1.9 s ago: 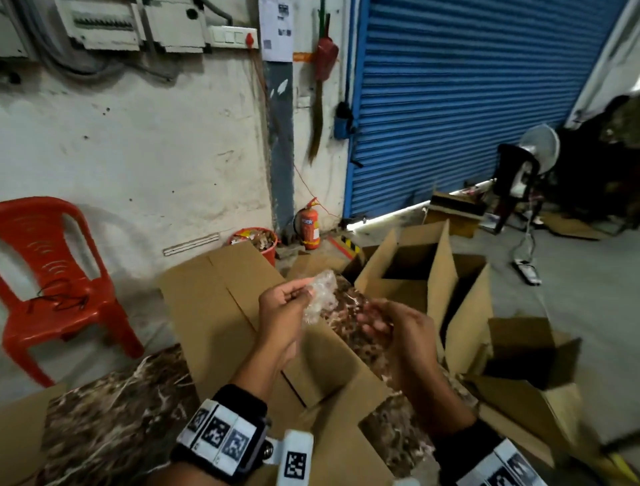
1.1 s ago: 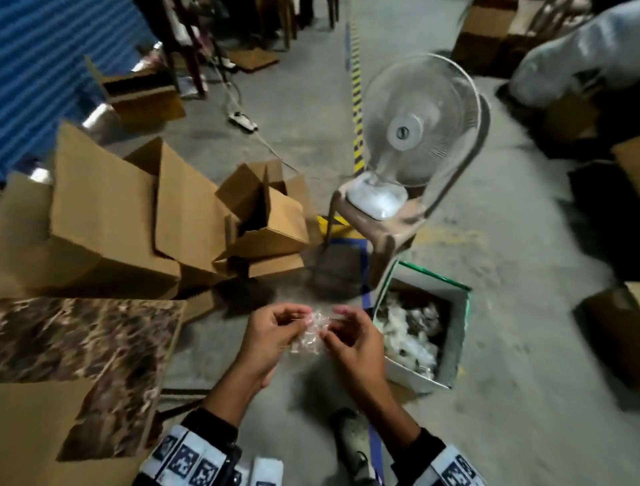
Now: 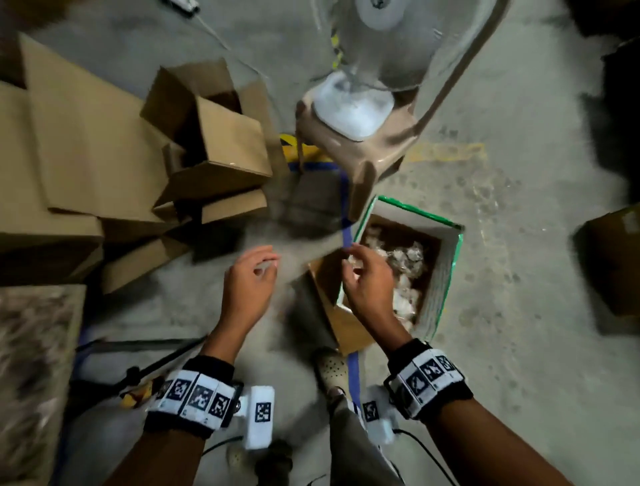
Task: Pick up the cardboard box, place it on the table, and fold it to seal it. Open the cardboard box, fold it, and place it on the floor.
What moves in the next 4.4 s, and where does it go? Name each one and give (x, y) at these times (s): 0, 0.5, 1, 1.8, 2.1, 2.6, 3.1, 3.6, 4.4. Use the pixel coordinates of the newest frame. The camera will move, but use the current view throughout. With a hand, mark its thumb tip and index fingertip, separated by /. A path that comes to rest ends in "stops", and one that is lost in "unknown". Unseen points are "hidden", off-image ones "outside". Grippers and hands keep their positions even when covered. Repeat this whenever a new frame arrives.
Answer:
left hand: (274, 265)/(279, 258) outside unknown
right hand: (345, 264)/(341, 255) outside outside outside outside outside outside outside outside

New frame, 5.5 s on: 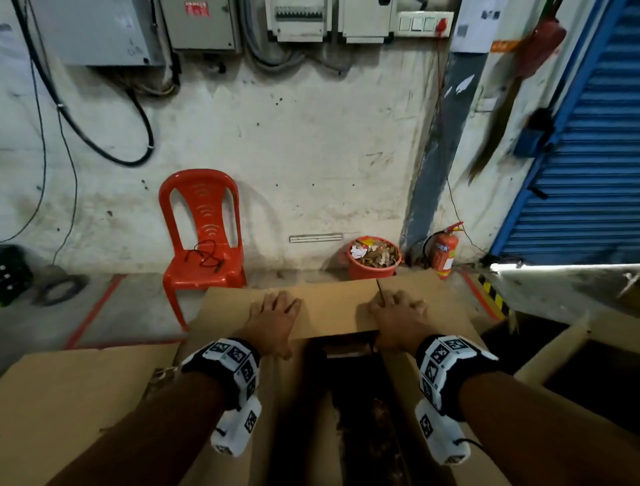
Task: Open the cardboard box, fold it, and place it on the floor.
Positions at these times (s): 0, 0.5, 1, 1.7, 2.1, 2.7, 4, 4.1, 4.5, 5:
brown cardboard box: (330, 376) (325, 348) (335, 353) outside hidden hidden hidden hidden hidden outside
left hand: (292, 357)/(296, 298) (296, 246)/(275, 253) (294, 283)/(283, 272) outside/(337, 478) outside outside unknown
right hand: (375, 348)/(374, 307) (384, 314)/(394, 291) (393, 337)/(393, 305) outside/(558, 473) outside outside outside unknown

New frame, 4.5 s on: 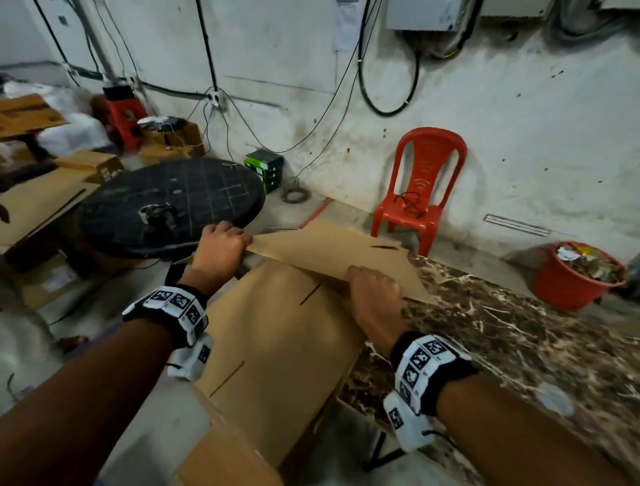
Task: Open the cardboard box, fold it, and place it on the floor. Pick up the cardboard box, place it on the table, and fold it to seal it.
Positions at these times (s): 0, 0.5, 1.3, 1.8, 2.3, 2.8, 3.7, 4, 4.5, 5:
brown cardboard box: (330, 256) (280, 298) (456, 349) stops
left hand: (239, 257)/(246, 245) (216, 354)/(229, 333) (506, 404)/(498, 365) outside outside outside outside outside outside outside
right hand: (353, 282)/(350, 276) (270, 372)/(275, 362) (563, 447)/(590, 406) outside outside outside outside outside outside outside

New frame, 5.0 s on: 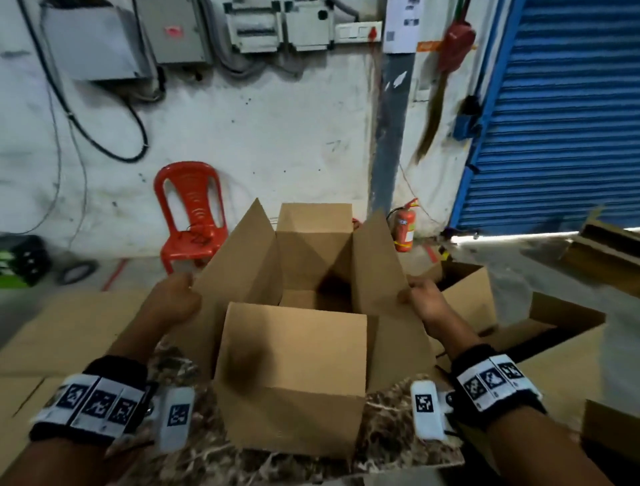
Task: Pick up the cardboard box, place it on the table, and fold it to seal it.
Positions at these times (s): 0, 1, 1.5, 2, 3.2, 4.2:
brown cardboard box: (305, 326) (298, 328) (296, 326) (292, 326) (271, 328) (260, 314)
left hand: (198, 298)/(196, 293) (209, 380)/(223, 344) (224, 423)/(234, 349) (236, 345)/(219, 313) (310, 365)/(306, 371) (152, 354)/(177, 357)
right hand: (403, 304)/(388, 294) (345, 353)/(338, 329) (315, 432)/(326, 362) (320, 354)/(338, 310) (319, 264)/(309, 274) (185, 283)/(192, 244)

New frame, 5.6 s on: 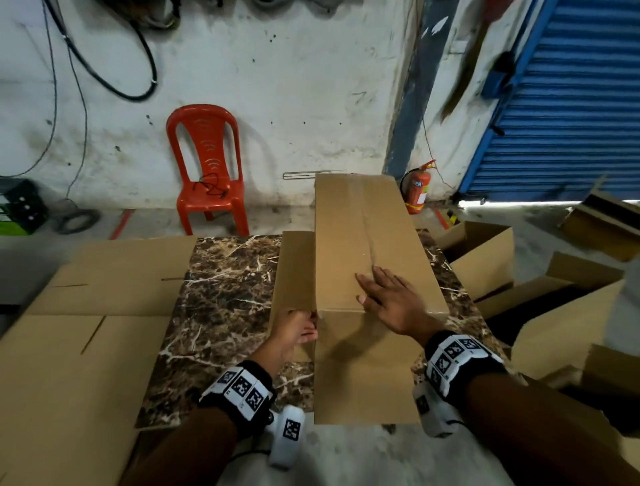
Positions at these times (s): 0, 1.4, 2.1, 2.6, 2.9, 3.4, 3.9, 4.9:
brown cardboard box: (362, 286) (373, 280) (366, 277) (367, 276) (368, 277) (368, 276) (370, 278) (368, 272)
strip of clear packing tape: (350, 311) (380, 283) (450, 266) (383, 300) (446, 290) (464, 322) (432, 325) (401, 261)
left hand: (307, 316)/(313, 318) (350, 245)/(338, 228) (367, 295)/(371, 289) (367, 301)/(367, 290) (373, 299)/(368, 292) (376, 302)/(367, 293) (386, 304)/(369, 291) (393, 266)/(398, 266)
right hand: (359, 297)/(358, 273) (382, 298)/(377, 297) (450, 275)/(443, 276) (417, 310)/(406, 298) (454, 300)/(449, 303) (477, 337)/(477, 331) (439, 323)/(440, 305) (400, 263)/(413, 250)

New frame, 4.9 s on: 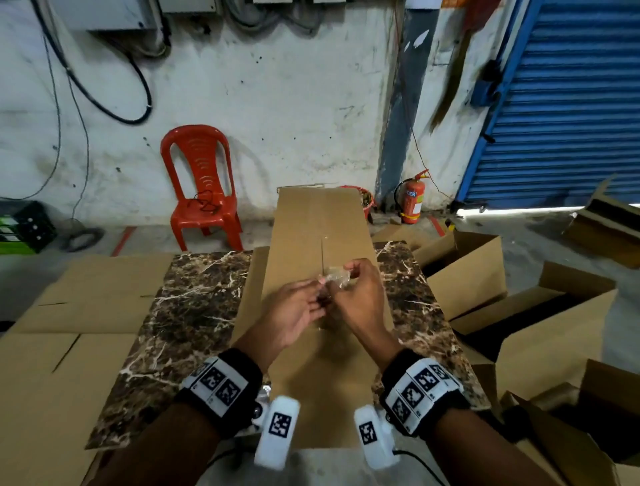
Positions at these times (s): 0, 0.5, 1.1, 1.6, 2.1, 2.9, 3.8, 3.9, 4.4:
brown cardboard box: (320, 291) (320, 291) (319, 281) (300, 289) (285, 307) (283, 301) (328, 284) (330, 287) (334, 284)
strip of clear packing tape: (335, 278) (282, 261) (265, 254) (264, 297) (232, 331) (181, 236) hidden hidden hidden
left hand: (323, 283)/(332, 283) (273, 252)/(287, 250) (268, 250)/(273, 258) (283, 292)/(279, 294) (252, 322)/(251, 340) (190, 239)/(193, 246) (215, 341)/(220, 337) (223, 352)/(224, 339) (238, 342)/(240, 350)
right hand: (331, 280)/(345, 267) (292, 267)/(282, 258) (317, 273)/(348, 267) (322, 289)/(332, 271) (273, 319)/(283, 302) (245, 309)/(244, 277) (253, 293)/(247, 288) (259, 294)/(255, 290) (270, 292)/(256, 289)

